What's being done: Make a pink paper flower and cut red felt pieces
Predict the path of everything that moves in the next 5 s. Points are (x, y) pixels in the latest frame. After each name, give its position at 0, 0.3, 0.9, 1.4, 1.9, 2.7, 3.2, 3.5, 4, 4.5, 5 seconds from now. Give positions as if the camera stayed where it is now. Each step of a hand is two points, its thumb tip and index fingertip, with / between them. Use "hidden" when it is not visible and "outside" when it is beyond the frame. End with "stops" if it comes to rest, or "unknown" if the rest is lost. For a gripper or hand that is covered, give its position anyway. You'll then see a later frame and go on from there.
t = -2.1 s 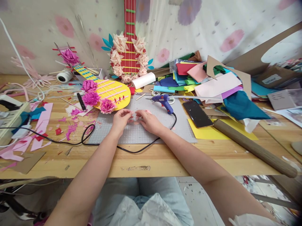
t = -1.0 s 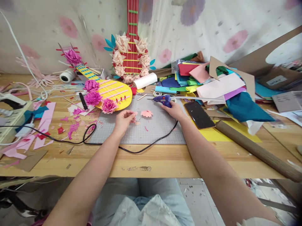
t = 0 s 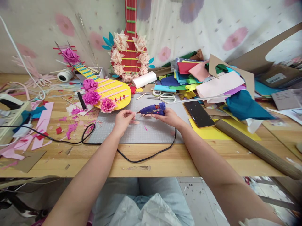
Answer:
blue hot glue gun: (156, 109) (156, 109) (156, 109) (164, 102) (166, 101) stops
left hand: (137, 113)/(134, 114) (137, 113)/(133, 114) (138, 113)/(134, 114) (140, 113)/(135, 114) (136, 109)/(132, 111) (137, 111)/(133, 112) (137, 112)/(132, 111) (139, 115)/(133, 111) (142, 118)/(132, 114) stops
right hand: (152, 115)/(151, 114) (151, 116)/(151, 113) (152, 115)/(150, 113) (158, 107)/(159, 109) (165, 108)/(172, 106) (145, 112)/(146, 107) (144, 113)/(146, 108) (144, 114)/(147, 105) (144, 114)/(145, 106) stops

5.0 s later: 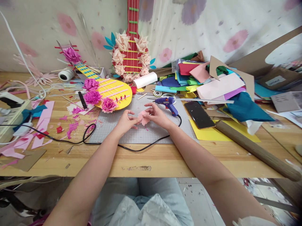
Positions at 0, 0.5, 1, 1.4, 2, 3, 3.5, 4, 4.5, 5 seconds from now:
blue hot glue gun: (168, 102) (168, 102) (168, 102) (168, 102) (168, 102) (167, 100) (162, 107) (158, 111) stops
left hand: (143, 118)/(134, 114) (143, 118)/(135, 114) (135, 111)/(131, 111) (135, 118)/(133, 112) (135, 120)/(134, 120) (137, 115)/(134, 110) (138, 113)/(135, 115) (138, 114)/(138, 115) (138, 114)/(140, 117) (139, 115)/(140, 117)
right hand: (143, 115)/(145, 107) (143, 115)/(145, 106) (146, 113)/(148, 105) (149, 110)/(151, 103) (170, 120)/(168, 117) (165, 107)/(167, 106) (158, 114)/(161, 116) (153, 116)/(150, 114) stops

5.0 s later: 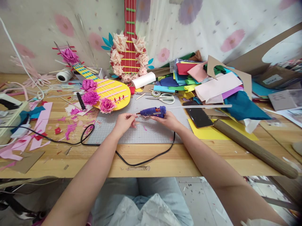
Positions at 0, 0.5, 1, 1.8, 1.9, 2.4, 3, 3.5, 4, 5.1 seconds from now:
blue hot glue gun: (156, 112) (156, 111) (168, 101) stops
pale pink paper flower: (145, 117) (145, 117) (145, 117) (145, 117) (145, 117) (145, 117) (145, 117) (144, 113) stops
small pink paper petal: (136, 116) (138, 115) (136, 114) (140, 111) (140, 111) (136, 117) (137, 113) (135, 111) (139, 113) hidden
left hand: (137, 115)/(138, 118) (140, 116)/(140, 118) (140, 113)/(139, 117) (139, 115)/(142, 108) (139, 114)/(142, 108) (137, 116)/(134, 104) (138, 112)/(131, 109) (135, 111)/(130, 109) (139, 113)/(133, 111) (139, 114)/(132, 112)
right hand: (151, 117)/(149, 115) (151, 116)/(151, 115) (163, 105)/(169, 106) (143, 111)/(146, 107) (142, 113)/(146, 107) (142, 115)/(147, 107) (151, 107)/(152, 105) (143, 109)/(148, 108) (145, 110)/(150, 103) (143, 110)/(148, 103)

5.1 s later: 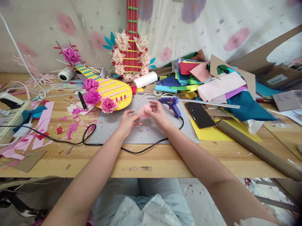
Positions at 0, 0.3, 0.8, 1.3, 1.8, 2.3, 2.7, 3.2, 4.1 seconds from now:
small pink paper petal: hidden hidden hidden hidden (138, 123) (138, 123) (141, 117) (142, 114) (143, 114)
left hand: (141, 114)/(134, 111) (142, 113)/(134, 111) (143, 114)/(135, 111) (142, 112)/(134, 111) (130, 109)/(130, 111) (140, 123)/(138, 120) (142, 118)/(139, 118) (144, 113)/(139, 115) (145, 113)/(143, 114)
right hand: (144, 110)/(150, 102) (144, 110)/(149, 103) (143, 111)/(148, 103) (142, 111)/(148, 104) (148, 111)/(151, 101) (157, 110)/(158, 111) (153, 111)/(155, 115) (142, 118)/(146, 110) (157, 112)/(155, 111)

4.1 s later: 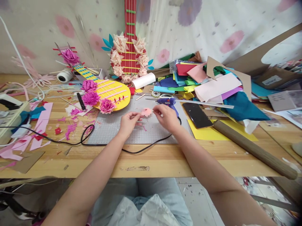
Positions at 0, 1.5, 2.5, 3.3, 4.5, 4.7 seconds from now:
blue hot glue gun: (168, 102) (167, 109) (162, 111) (163, 110) (169, 104) (169, 104)
small pink paper petal: (141, 115) (141, 113) (143, 114) (143, 114) (132, 112) (132, 113)
left hand: (143, 114)/(141, 115) (138, 116)/(141, 117) (139, 116)/(141, 118) (141, 116)/(142, 118) (134, 111)/(125, 108) (134, 111)/(126, 108)
right hand: (155, 113)/(152, 112) (164, 111)/(165, 119) (160, 116)/(164, 122) (161, 114)/(165, 121) (147, 109)/(154, 104) (143, 109)/(149, 101)

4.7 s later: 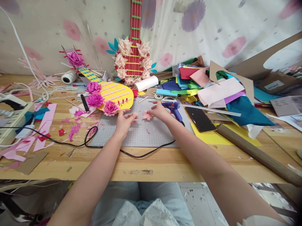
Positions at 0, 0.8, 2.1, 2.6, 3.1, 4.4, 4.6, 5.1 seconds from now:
small pink paper petal: (135, 116) (142, 121) hidden hidden hidden hidden hidden hidden
left hand: (138, 113)/(130, 110) (146, 122)/(136, 114) (146, 120)/(139, 113) (146, 120)/(138, 113) (138, 115)/(133, 111) (147, 119)/(144, 116) (152, 120)/(146, 117) (148, 119)/(141, 115)
right hand: (147, 112)/(152, 104) (147, 118)/(149, 106) (146, 116)/(150, 105) (148, 115)/(151, 105) (153, 112)/(155, 105) (156, 120)/(159, 114) (148, 118)/(152, 113) (150, 116)/(155, 112)

